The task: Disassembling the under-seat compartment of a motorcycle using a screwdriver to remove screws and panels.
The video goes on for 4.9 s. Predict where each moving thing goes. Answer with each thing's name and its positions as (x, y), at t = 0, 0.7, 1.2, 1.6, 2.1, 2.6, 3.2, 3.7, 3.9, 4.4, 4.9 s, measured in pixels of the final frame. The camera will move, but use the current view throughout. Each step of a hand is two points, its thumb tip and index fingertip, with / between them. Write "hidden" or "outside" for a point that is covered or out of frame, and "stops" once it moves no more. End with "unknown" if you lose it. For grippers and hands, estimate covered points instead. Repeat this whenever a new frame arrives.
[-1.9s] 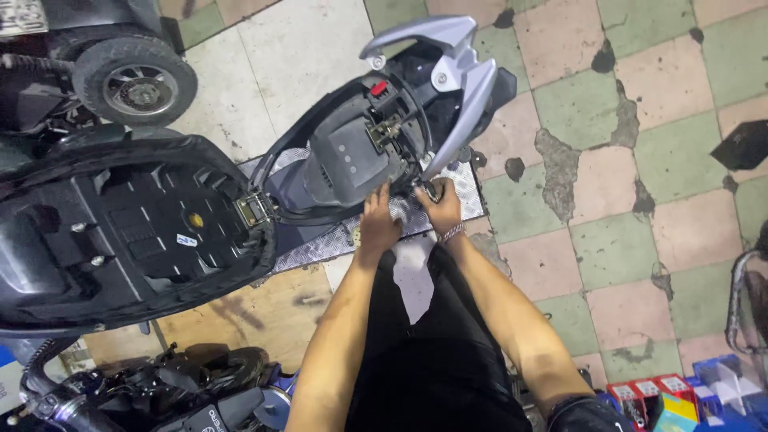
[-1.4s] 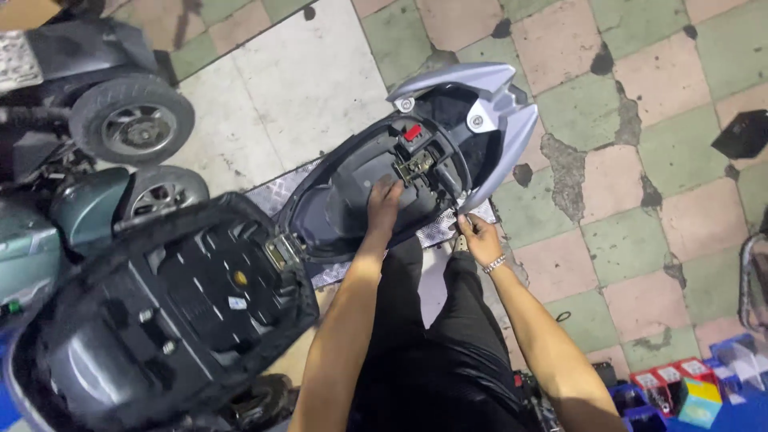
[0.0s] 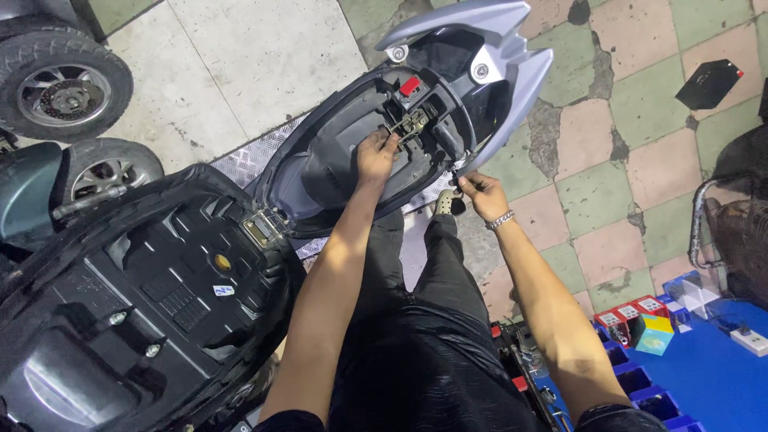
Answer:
blue-handled screwdriver: hidden hidden hidden hidden hidden hidden outside outside outside (449, 420) (379, 222)
key with black fob: (464, 181) (466, 184) (463, 183) (475, 176) hidden hidden hidden hidden outside hidden hidden
left hand: (395, 134)/(390, 132) (398, 134)/(390, 129) (391, 140)/(379, 129) (386, 197)/(376, 192) (392, 294)/(386, 289) outside/(389, 430) outside outside outside outside (375, 258)/(352, 250)
right hand: (458, 177)/(458, 179) (468, 173)/(461, 177) (460, 176)/(459, 177) (459, 175)/(465, 173) (422, 292)/(421, 286) outside/(397, 431) outside outside outside (426, 280)/(421, 281) (402, 170)/(395, 167)

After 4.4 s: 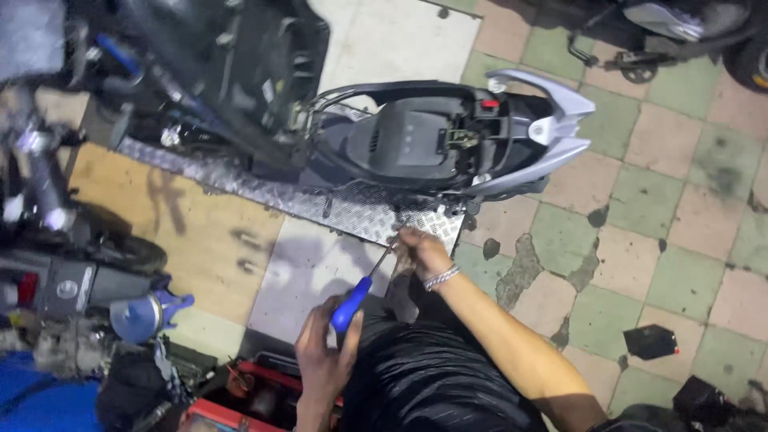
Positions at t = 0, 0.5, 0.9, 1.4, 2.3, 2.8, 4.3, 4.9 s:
blue-handled screwdriver: (364, 286) (415, 156) (422, 145) (430, 142) (445, 144) (443, 138) hidden hidden
left hand: (358, 317)/(342, 301) (417, 138)/(406, 124) (424, 120)/(419, 110) (446, 113)/(442, 99) (450, 126)/(467, 113) (462, 118)/(478, 113) (463, 136)/(457, 117) (467, 102)/(460, 109)
right hand: (401, 234)/(395, 234) (445, 160)/(441, 156) (446, 158)/(444, 153) (449, 156)/(446, 152) (457, 155)/(456, 147) (458, 153)/(456, 150) (453, 128)/(453, 127) (454, 111)/(455, 124)

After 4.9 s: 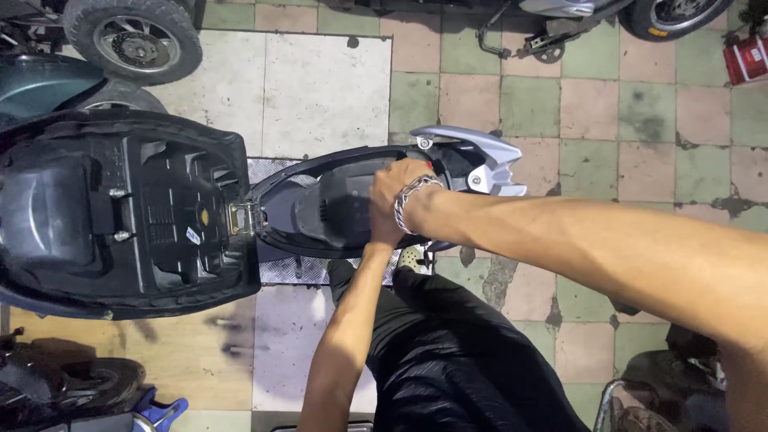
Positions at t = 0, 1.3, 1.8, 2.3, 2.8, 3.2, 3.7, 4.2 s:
blue-handled screwdriver: hidden hidden hidden (522, 194) (533, 222) (493, 230) (455, 248) (423, 232)
black plastic cover with red switch: (430, 176) (430, 176) (430, 176) (421, 191) (363, 173) stops
left hand: (399, 168)/(394, 172) (420, 206)/(416, 188) (408, 200)/(404, 194) (449, 221)/(405, 208) (366, 197)/(357, 201) (392, 210)/(383, 213) (414, 189)/(402, 201) (425, 178)/(418, 187)
right hand: (389, 191)/(393, 200) (407, 195)/(408, 183) (459, 194)/(462, 201) (531, 204)/(536, 191) (545, 234)/(552, 222) (495, 240)/(504, 228) (453, 259)/(468, 253) (417, 244)/(431, 239)

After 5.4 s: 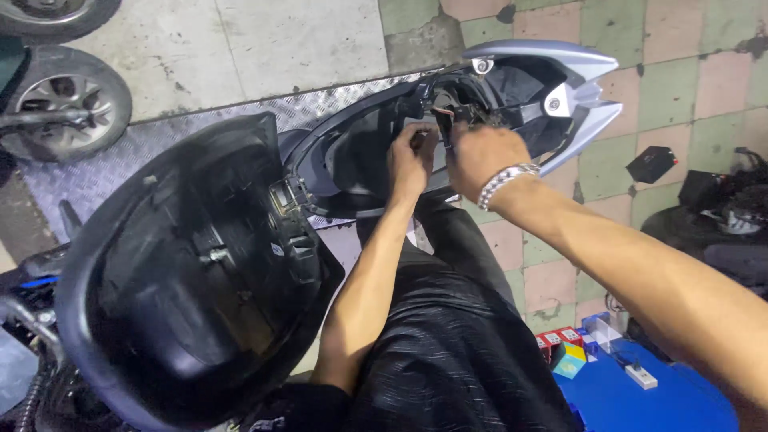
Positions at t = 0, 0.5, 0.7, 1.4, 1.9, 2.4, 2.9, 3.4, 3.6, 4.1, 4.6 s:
blue-handled screwdriver: hidden (477, 170) (450, 173) (442, 178) (417, 184) (434, 182) (443, 182) (452, 181) (449, 182) stops
left hand: (436, 131)/(436, 128) (490, 195)/(469, 171) (466, 185)/(433, 188) (454, 210)/(452, 186) (463, 222)/(421, 186) (456, 192)/(414, 211) (465, 207)/(465, 184) (490, 223)/(466, 187) (495, 209)/(458, 203) (460, 214)/(457, 195) (486, 213)/(429, 196)
right hand: (456, 158)/(462, 137) (461, 182)/(477, 153) (457, 175)/(453, 179) (430, 158)/(413, 165) (436, 156)/(428, 165) (445, 151)/(422, 155) (433, 155)/(421, 166) (442, 151)/(433, 163) (448, 151)/(430, 166) (446, 150)/(434, 164) (443, 153)/(436, 164)

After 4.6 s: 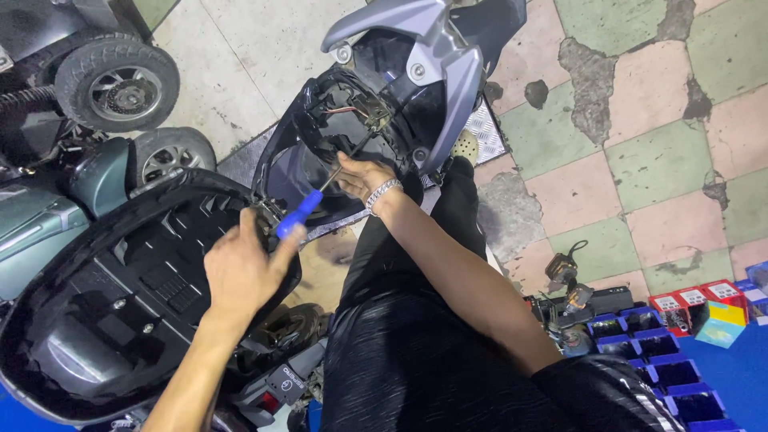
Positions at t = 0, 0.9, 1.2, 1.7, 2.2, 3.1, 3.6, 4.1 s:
blue-handled screwdriver: (317, 197) (321, 191) (336, 205) (370, 223) (460, 261) (471, 263) (492, 272) (452, 221)
key with black fob: hidden hidden hidden hidden (440, 182) (425, 184) hidden hidden
left hand: (307, 235)/(257, 227) (312, 229)/(291, 238) (359, 146)/(361, 151) (377, 132)/(378, 137) (374, 127)/(369, 137) (356, 145)/(352, 157) (383, 126)/(360, 113) (379, 131)/(361, 109)
right hand: (334, 154)/(345, 162) (342, 150)/(336, 148) (347, 153)/(352, 164) (352, 165)/(368, 169) (410, 200)/(422, 203) (415, 205)/(425, 213) (451, 211)/(457, 225) (431, 171)/(434, 170)

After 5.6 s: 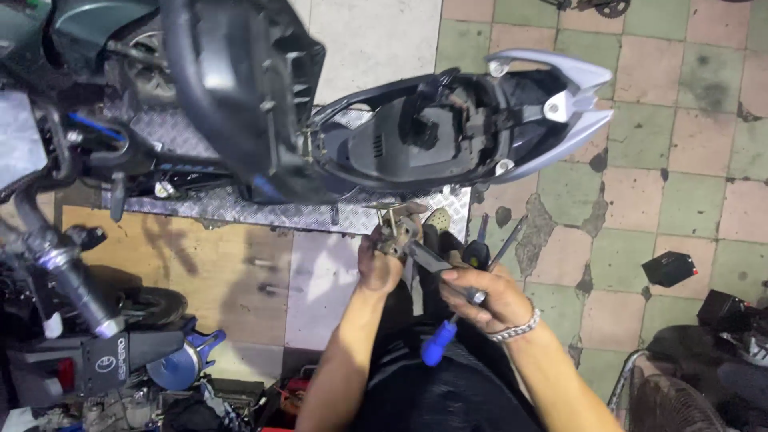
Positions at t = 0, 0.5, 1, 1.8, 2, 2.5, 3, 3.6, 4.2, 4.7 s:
blue-handled screwdriver: (454, 323) (472, 325) (497, 327) (429, 347) (417, 350) (421, 338) (412, 356) (448, 287) hidden hidden
metal seat latch with lock barrel: (410, 245) (334, 280) (320, 289) (326, 301) (324, 305) (325, 323) (315, 320) (304, 323) (314, 326) (329, 322)
key with black fob: (476, 253) (439, 333) (442, 350) (434, 308) (429, 318) (432, 309) (430, 316) (420, 345) (422, 329) (430, 339)
left hand: (370, 222)/(404, 211) (286, 254)/(318, 276) (260, 272)/(307, 266) (298, 292)/(303, 269) (285, 313)/(308, 276) (304, 346)/(317, 299) (301, 323)/(316, 307) (251, 334)/(295, 308) (274, 332)/(311, 310) (289, 317)/(328, 310)
right hand: (446, 275)/(461, 280) (435, 346)/(434, 324) (439, 366)/(445, 341) (440, 300)/(438, 318) (434, 301)/(440, 336) (443, 297)/(450, 328) (436, 304)/(424, 325) (417, 350)/(418, 336) (426, 316)/(436, 342) (434, 335)/(439, 344)

